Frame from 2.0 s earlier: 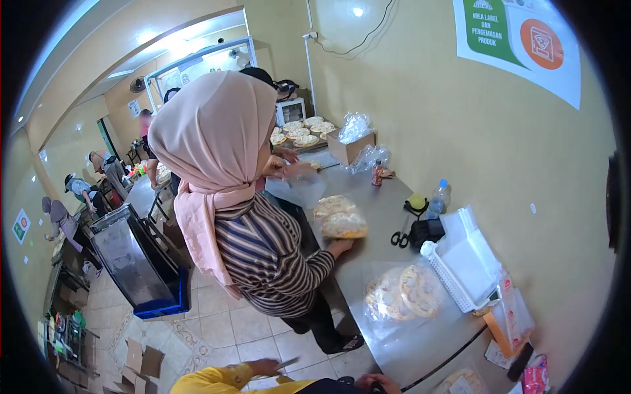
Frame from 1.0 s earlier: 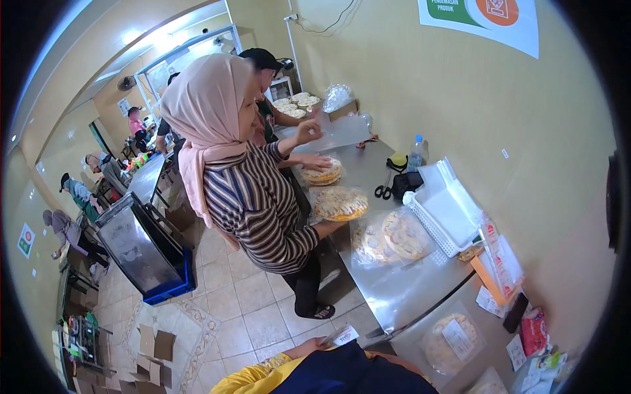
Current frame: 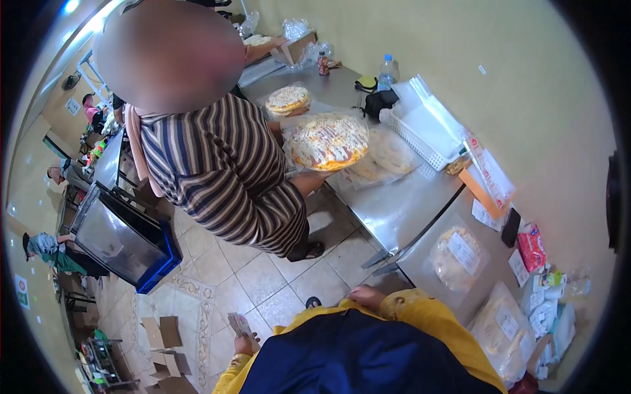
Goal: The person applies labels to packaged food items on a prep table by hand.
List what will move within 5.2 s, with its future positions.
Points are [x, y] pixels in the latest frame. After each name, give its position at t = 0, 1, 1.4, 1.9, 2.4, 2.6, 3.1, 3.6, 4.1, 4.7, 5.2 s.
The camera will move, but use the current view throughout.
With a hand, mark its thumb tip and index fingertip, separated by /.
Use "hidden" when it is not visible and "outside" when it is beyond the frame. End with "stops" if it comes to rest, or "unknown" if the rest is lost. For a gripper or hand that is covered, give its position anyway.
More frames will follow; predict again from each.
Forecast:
stack of white paper labels: [242, 328] [331, 327] [323, 322] [316, 284] [440, 250] [449, 248] [494, 319] [493, 331] [470, 251] [405, 228] [362, 198]
large bagged pizza with label: [456, 258] [456, 258] [456, 258] [456, 259] [456, 257] [475, 259] [500, 326] [493, 330] [510, 330] [510, 330] hidden
left hand: [246, 331]/[248, 329] [328, 326]/[330, 313] [314, 326]/[318, 317] [318, 284]/[321, 292] [441, 252]/[435, 254] [452, 251]/[448, 257] [496, 318]/[489, 324] [494, 330]/[487, 337] [472, 258]/[471, 264] [409, 239]/[414, 237] [357, 211]/[360, 217]
right hand: [348, 301]/[347, 298] [342, 322]/[347, 313] [356, 335]/[359, 333] [465, 292]/[463, 301] [465, 284]/[458, 290] [493, 277]/[486, 278] [510, 358]/[506, 362] [506, 364]/[501, 372] [541, 330]/[545, 330] [423, 286]/[414, 279] [364, 230]/[367, 229]

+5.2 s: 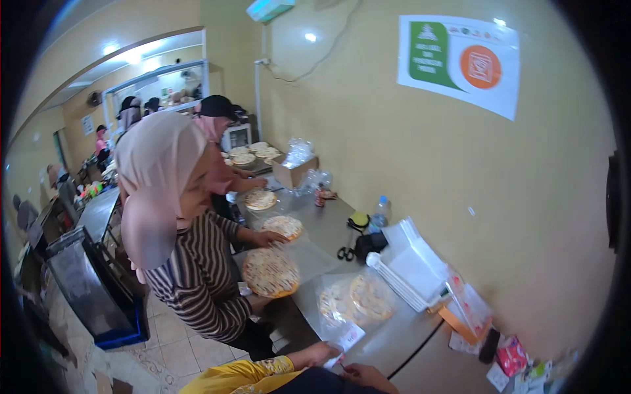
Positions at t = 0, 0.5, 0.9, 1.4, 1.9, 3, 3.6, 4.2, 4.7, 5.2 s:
stack of white paper labels: [344, 343] [338, 355] [353, 353] [354, 351] [357, 347] [354, 352] stops
left hand: [338, 354]/[341, 358] [330, 368]/[332, 365] [348, 367]/[346, 363] [353, 358]/[351, 356] stops
right hand: [344, 375]/[347, 372] [380, 334]/[383, 334] [390, 328]/[391, 333] [391, 327]/[392, 330] [393, 331]/[392, 333] [391, 330]/[393, 332] [408, 331]/[407, 334] [442, 386]/[421, 362] [425, 392]/[398, 371] [400, 371]/[379, 359]

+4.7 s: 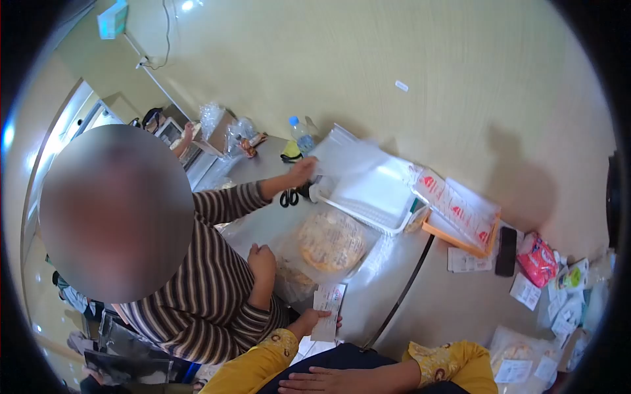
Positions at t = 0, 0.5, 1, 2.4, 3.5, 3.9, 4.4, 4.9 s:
stack of white paper labels: [327, 310] [329, 309] [328, 309] [336, 315] [463, 363] [432, 355] [393, 354] [346, 319]
pizza in clear bag: [331, 241] [331, 241] [335, 243] [461, 296] stops
left hand: [330, 313]/[338, 312] [331, 311]/[337, 311] [331, 311]/[337, 309] [340, 327]/[350, 315] [444, 377]/[452, 367] [425, 366]/[437, 354] [383, 365]/[399, 355] [344, 331]/[357, 319]
right hand: outside/[284, 393] [313, 378]/[293, 362] [345, 273]/[346, 274] [461, 337]/[467, 335] [456, 378]/[463, 376] outside unknown

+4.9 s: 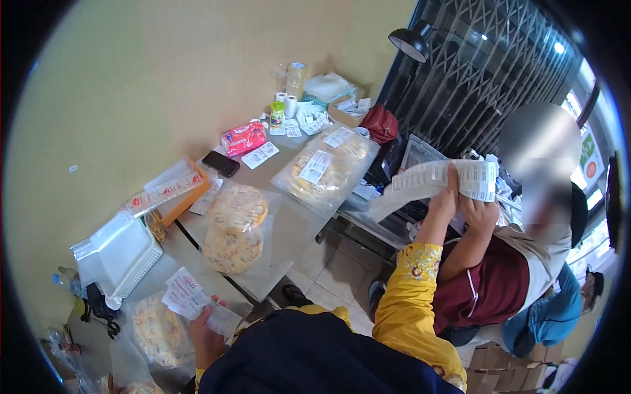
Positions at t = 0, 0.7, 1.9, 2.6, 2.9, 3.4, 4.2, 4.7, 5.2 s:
stack of white paper labels: [197, 303] [191, 253] [205, 232] [186, 278] [207, 281] [248, 243] [244, 242] [237, 252] [225, 250]
pizza in clear bag: [240, 209] [240, 209] [240, 209] [240, 209] [240, 209] [240, 209] [236, 213] [236, 211] [308, 178]
long strip of printed stickers: [444, 180] [354, 45] [306, 119] [310, 116] stops
single white paper label: hidden hidden hidden [207, 263] [270, 245] [271, 227] [236, 213] [234, 208] [306, 170]
left hand: [208, 308]/[203, 295] [203, 251]/[196, 248] [217, 231]/[216, 232] [208, 276]/[204, 271] [216, 279]/[218, 273] [252, 241]/[257, 239] [248, 240]/[250, 236] [245, 251]/[241, 247] [243, 249]/[239, 247]
right hand: [451, 166]/[457, 162] [357, 27]/[367, 21] [300, 103]/[300, 96] [206, 270]/[208, 266] [265, 241]/[265, 241] [275, 214]/[277, 217] [244, 203]/[246, 208] [262, 186]/[255, 190] [314, 186]/[317, 180]

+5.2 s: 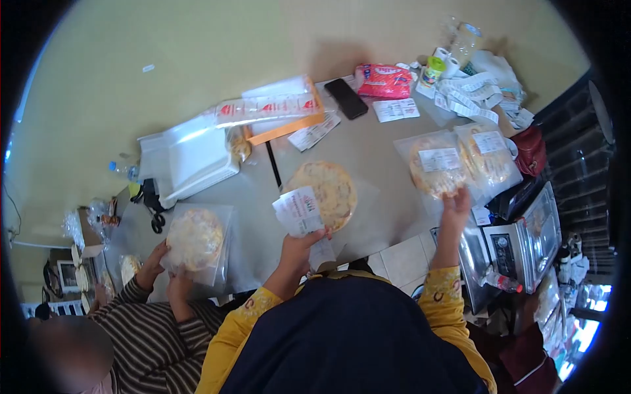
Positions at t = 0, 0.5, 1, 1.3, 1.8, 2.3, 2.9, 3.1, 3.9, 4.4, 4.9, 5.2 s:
stack of white paper labels: [303, 222] [295, 255] [315, 260] [318, 254] [315, 252] [309, 253] [307, 252] [308, 253] [306, 251] [281, 239] [227, 273] [205, 321]
pizza in clear bag: [321, 196] [321, 196] [321, 196] [321, 196] [321, 196] [321, 196] [321, 196] [321, 196] [364, 182] [442, 165] [436, 167] [436, 167]
single white paper label: hidden [336, 238] [366, 229] [370, 217] [344, 201] [327, 204] [313, 196] [313, 195] [349, 175] [437, 152] [432, 153] [432, 153]
left hand: [323, 232]/[322, 224] [306, 259]/[311, 252] [320, 262]/[329, 257] [322, 257]/[329, 250] [320, 255]/[326, 246] [314, 255]/[321, 246] [313, 255]/[321, 247] [314, 255]/[321, 248] [310, 254]/[319, 246] [295, 243]/[294, 228] [241, 275]/[236, 263] [215, 319]/[212, 310]
right hand: [441, 194]/[447, 188] [349, 238]/[350, 237] [377, 228]/[376, 230] [380, 217]/[379, 217] [353, 202]/[354, 202] [332, 208]/[331, 206] [320, 197]/[326, 201] [332, 210]/[334, 211] [385, 165]/[374, 166] [485, 182]/[479, 181] [284, 229]/[287, 229] [214, 239]/[229, 238]

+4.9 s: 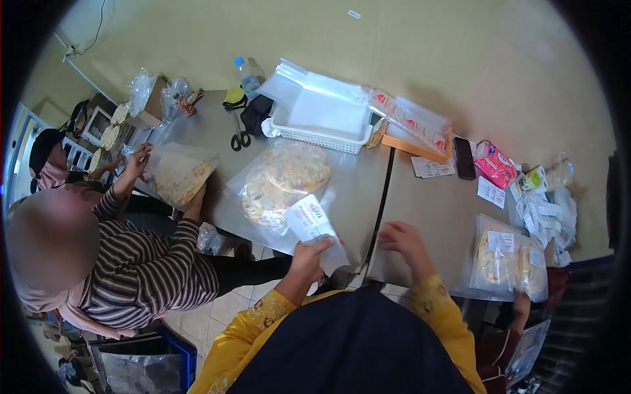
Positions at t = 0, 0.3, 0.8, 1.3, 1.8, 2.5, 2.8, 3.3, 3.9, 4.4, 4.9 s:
stack of white paper labels: [315, 231] [248, 260] [258, 261] [302, 258] [387, 230] [396, 245] [394, 247] [386, 248] [405, 244] [434, 236] [386, 247]
pizza in clear bag: [299, 168] [299, 168] [296, 170] [353, 185] [444, 210] [444, 210] [444, 210] [444, 210] [473, 217] [528, 262] [536, 263]
large pizza in clear bag: [273, 199] [273, 199] [271, 194] [331, 212] [342, 212] stops
single white paper label: hidden hidden hidden hidden hidden [454, 274] [450, 258] [452, 205] [482, 211] [533, 259] [538, 258]
left hand: [332, 242]/[329, 228] [264, 265]/[261, 254] [271, 266]/[269, 256] [317, 264]/[313, 254] [398, 243]/[396, 233] [404, 255]/[405, 250] [401, 255]/[403, 250] [392, 255]/[394, 250] [411, 252]/[411, 242] [445, 248]/[444, 240] [399, 261]/[397, 253]
right hand: [387, 227]/[385, 228] [306, 193]/[314, 201] [295, 206]/[296, 210] [380, 216]/[381, 219] [454, 235]/[460, 229] [451, 281]/[450, 277] [446, 269]/[447, 268] [445, 218]/[443, 217] [485, 229]/[478, 223] [525, 270]/[529, 267] [410, 248]/[411, 248]

